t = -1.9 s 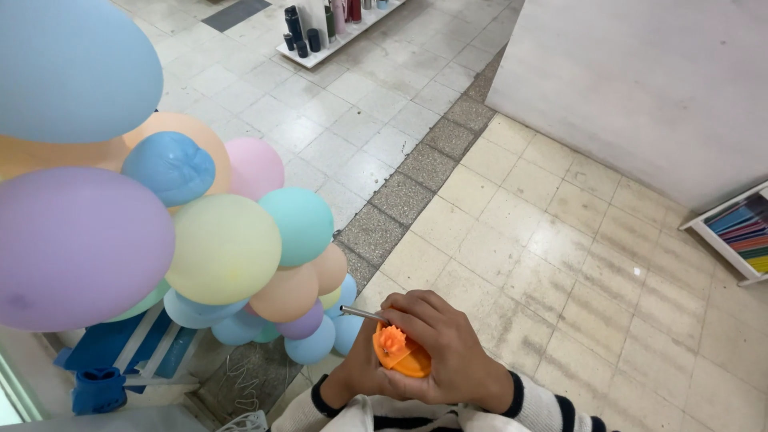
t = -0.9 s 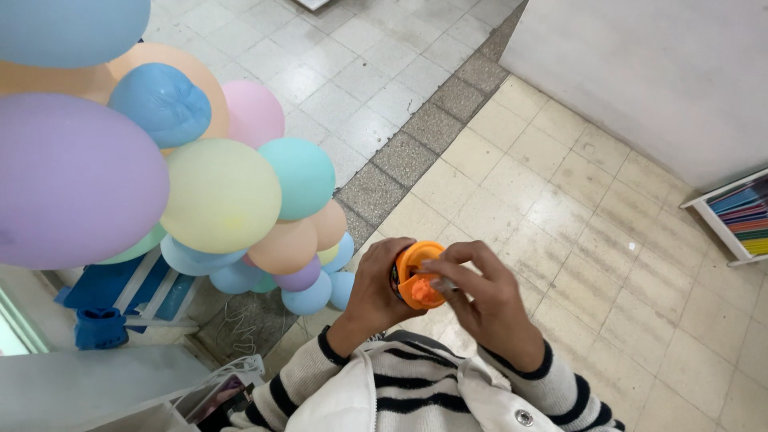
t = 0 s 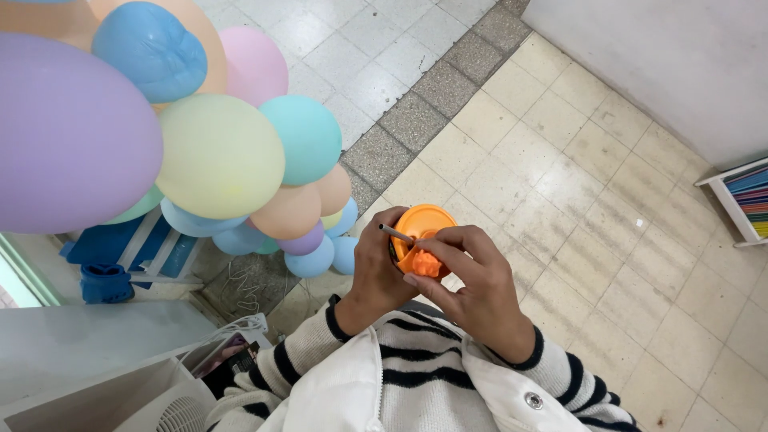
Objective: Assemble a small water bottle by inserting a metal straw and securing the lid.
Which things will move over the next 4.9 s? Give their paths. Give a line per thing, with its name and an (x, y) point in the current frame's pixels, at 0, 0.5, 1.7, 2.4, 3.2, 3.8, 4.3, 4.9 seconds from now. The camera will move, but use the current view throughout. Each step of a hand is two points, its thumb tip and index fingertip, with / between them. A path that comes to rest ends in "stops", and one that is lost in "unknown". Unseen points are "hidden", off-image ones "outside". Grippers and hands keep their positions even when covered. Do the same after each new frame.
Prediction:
cartoon-printed bottle body: (400, 250) (406, 260) (411, 270) (411, 270) (414, 268) (414, 261) (431, 282) (392, 307)
orange bottle lid: (425, 238) (432, 247) (437, 256) (438, 254) (437, 247) (439, 249) (455, 274) (410, 302)
bent metal straw: (397, 234) (399, 218) (412, 221) (415, 226) (417, 218) (415, 215) (418, 245) (384, 255)
orange spiky-haired figurine topper: (426, 263) (580, 237) (480, 249) (447, 262) (439, 255) (436, 255) (438, 285) (394, 306)
left hand: (440, 263)/(408, 216) (447, 289)/(424, 223) (452, 300)/(436, 232) (452, 293)/(428, 226) (452, 281)/(423, 223) (451, 284)/(431, 226) (456, 312)/(456, 246) (418, 339)/(424, 274)
right hand: (410, 280)/(423, 241) (537, 258)/(520, 238) (504, 251)/(469, 233) (441, 286)/(453, 250) (438, 272)/(446, 247) (427, 286)/(443, 238) (423, 313)/(445, 268) (399, 326)/(393, 287)

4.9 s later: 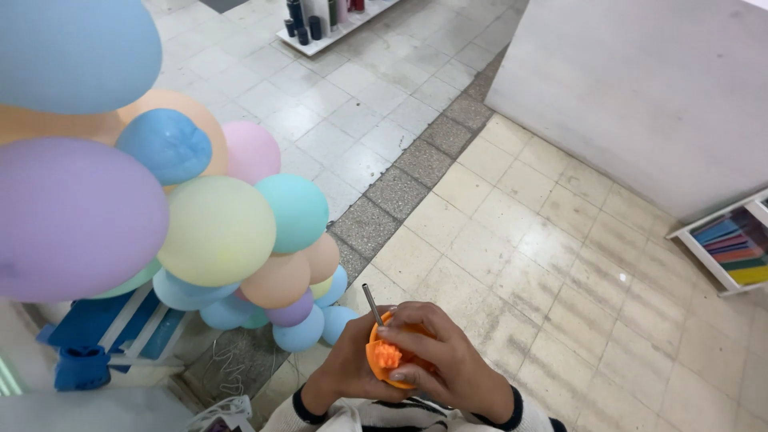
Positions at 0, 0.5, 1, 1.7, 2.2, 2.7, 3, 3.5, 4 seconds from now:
cartoon-printed bottle body: (384, 360) (366, 337) (370, 323) (420, 325) (438, 327) (442, 332) (445, 337) (436, 344) (417, 335)
orange bottle lid: (400, 350) (372, 318) (385, 298) (436, 303) (456, 305) (457, 309) (460, 313) (448, 319) (431, 309)
bent metal straw: (373, 306) (336, 291) (356, 276) (407, 269) (427, 266) (428, 272) (431, 278) (415, 286) (407, 283)
orange spiky-haired figurine topper: (385, 355) (365, 325) (388, 303) (453, 292) (476, 291) (478, 303) (478, 309) (473, 308) (443, 311)
left hand: (410, 391)/(412, 325) (402, 356)/(379, 294) (408, 326)/(367, 282) (461, 338)/(422, 283) (478, 345)/(440, 286) (480, 350)/(442, 291) (485, 353)/(443, 294) (480, 356)/(431, 297) (457, 343)/(401, 290)
right hand: (391, 375)/(383, 337) (380, 337)/(365, 306) (390, 316)/(385, 285) (463, 293)/(447, 274) (476, 302)/(464, 277) (477, 327)/(473, 288) (481, 330)/(470, 292) (476, 320)/(458, 296) (451, 328)/(440, 297)

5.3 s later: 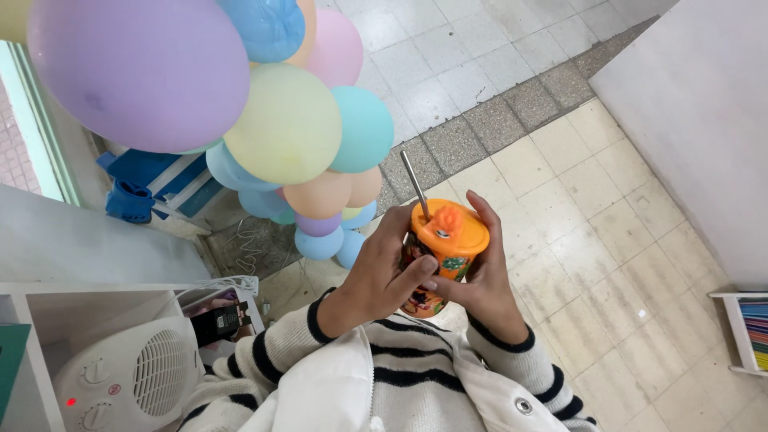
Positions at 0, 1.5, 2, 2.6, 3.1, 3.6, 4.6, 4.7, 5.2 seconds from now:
cartoon-printed bottle body: (430, 278) (444, 260) (440, 264) (435, 263) (428, 272) (423, 269) (426, 240) (426, 238) (428, 244)
orange bottle lid: (450, 229) (480, 243) (474, 247) (464, 248) (459, 259) (455, 252) (451, 224) (451, 227) (450, 238)
bent metal straw: (414, 182) (517, 279) (503, 276) (505, 289) (490, 310) (479, 295) (482, 262) (485, 265) (498, 288)
orange spiky-haired figurine topper: (446, 221) (506, 263) (500, 264) (501, 263) (501, 275) (495, 265) (482, 202) (484, 208) (486, 212)
left hand: (434, 259)/(422, 208) (463, 273)/(455, 210) (468, 284)/(452, 212) (470, 277)/(444, 214) (470, 297)/(448, 225) (453, 298)/(447, 221) (458, 255)/(426, 200) stops
right hand: (427, 283)/(471, 194) (455, 262)/(470, 225) (451, 267)/(477, 214) (448, 277)/(460, 214) (439, 295)/(450, 232) (440, 289)/(446, 225) (417, 250)/(456, 191) (414, 246)/(455, 186) (423, 259)/(447, 202)

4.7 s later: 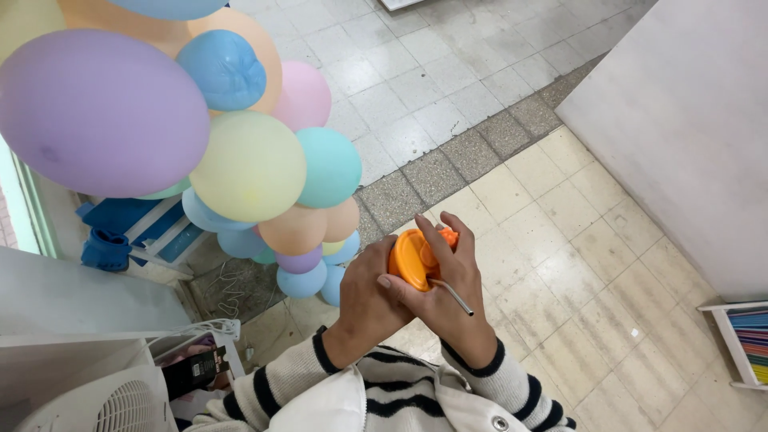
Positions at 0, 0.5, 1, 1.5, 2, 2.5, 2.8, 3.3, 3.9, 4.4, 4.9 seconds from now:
cartoon-printed bottle body: (397, 271) (396, 277) (391, 297) (392, 360) (382, 289) (380, 313) (371, 354) (393, 291) (408, 308) (408, 317) (409, 306)
orange bottle lid: (418, 259) (415, 270) (419, 288) (423, 366) (394, 264) (403, 308) (392, 348) (417, 279) (430, 286) (433, 299) (435, 298)
bent metal straw: (452, 294) (463, 316) (483, 326) (490, 328) (420, 208) (435, 256) (399, 318) (406, 278) (410, 292) (441, 320) (485, 322)
orange spiky-haired figurine topper: (446, 239) (447, 243) (440, 254) (411, 327) (374, 265) (413, 322) (411, 356) (444, 298) (468, 270) (465, 282) (465, 272)
left hand: (427, 285)/(395, 239) (425, 284)/(390, 238) (424, 317)/(408, 245) (381, 397)/(420, 357) (414, 313)/(405, 251) (408, 329)/(406, 263) (373, 383)/(417, 327) (423, 320)/(414, 250) (431, 338)/(433, 267) (432, 350)/(438, 275) (442, 339)/(431, 269)
right hand: (383, 280)/(419, 220) (390, 291)/(409, 235) (399, 325)/(394, 261) (449, 400)/(399, 376) (392, 311)/(406, 251) (371, 342)/(374, 283) (386, 392)/(366, 336) (398, 315)/(427, 257) (423, 324)/(438, 260) (425, 332)/(429, 306) (409, 327)/(429, 265)

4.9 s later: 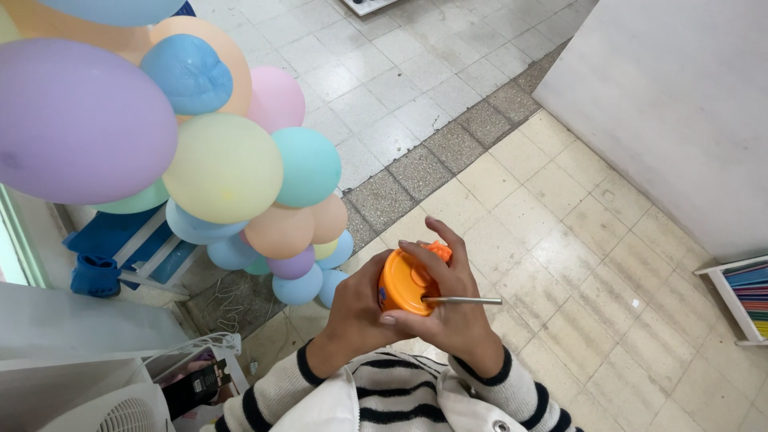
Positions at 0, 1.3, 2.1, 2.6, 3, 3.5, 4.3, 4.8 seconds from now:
cartoon-printed bottle body: (389, 294) (402, 306) (392, 318) (383, 351) (389, 307) (386, 302) (386, 283) (385, 344)
orange bottle lid: (412, 282) (440, 282) (425, 306) (419, 341) (420, 294) (412, 291) (411, 270) (415, 313)
bent metal straw: (462, 300) (478, 298) (486, 322) (483, 351) (473, 329) (463, 333) (460, 300) (442, 334)
orange spiky-haired figurine topper: (438, 253) (460, 248) (440, 269) (420, 300) (443, 264) (443, 266) (442, 244) (446, 292)
left hand: (424, 322)/(407, 255) (418, 341)/(410, 265) (419, 358)/(420, 277) (386, 387)/(427, 332) (415, 345)/(425, 277) (417, 308)/(400, 255) (425, 311)/(399, 244) (390, 366)/(428, 302)
right hand: (388, 314)/(403, 251) (438, 323)/(430, 260) (416, 353)/(403, 292) (423, 387)/(394, 341) (399, 332)/(404, 272) (387, 316)/(403, 265) (385, 305)/(414, 226) (421, 372)/(431, 244)

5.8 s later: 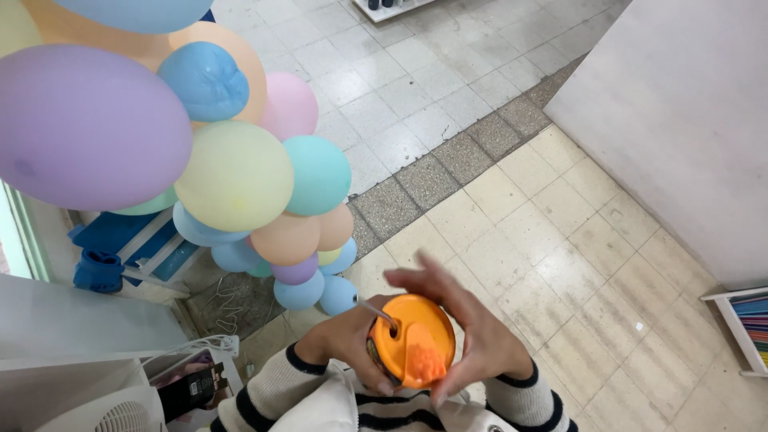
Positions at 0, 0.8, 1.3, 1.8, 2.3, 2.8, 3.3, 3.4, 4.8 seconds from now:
cartoon-printed bottle body: (386, 354) (388, 336) (392, 343) (389, 354) (387, 305) (392, 331) (392, 351) (402, 357) (398, 335)
orange bottle lid: (414, 338) (416, 323) (420, 329) (417, 342) (400, 281) (412, 314) (407, 328) (418, 339) (413, 325)
bent metal straw: (377, 312) (382, 278) (385, 300) (381, 336) (390, 238) (449, 270) (433, 316) (457, 349) (404, 272)
orange spiky-haired figurine topper: (425, 364) (419, 341) (435, 348) (438, 362) (395, 286) (401, 279) (421, 292) (436, 307) (405, 333)
left hand: (392, 381)/(421, 336) (401, 370)/(425, 312) (406, 377)/(428, 293) (382, 388)/(431, 319) (413, 316)/(397, 254) (406, 368)/(427, 302) (402, 370)/(424, 312) (399, 387)/(438, 310) (406, 367)/(422, 299)
right hand: (437, 404)/(423, 255) (399, 363)/(394, 287) (415, 376)/(397, 308) (421, 393)/(384, 322) (375, 342)/(403, 245) (402, 353)/(398, 274) (441, 406)/(424, 256) (419, 389)/(420, 287) (400, 363)/(396, 277)

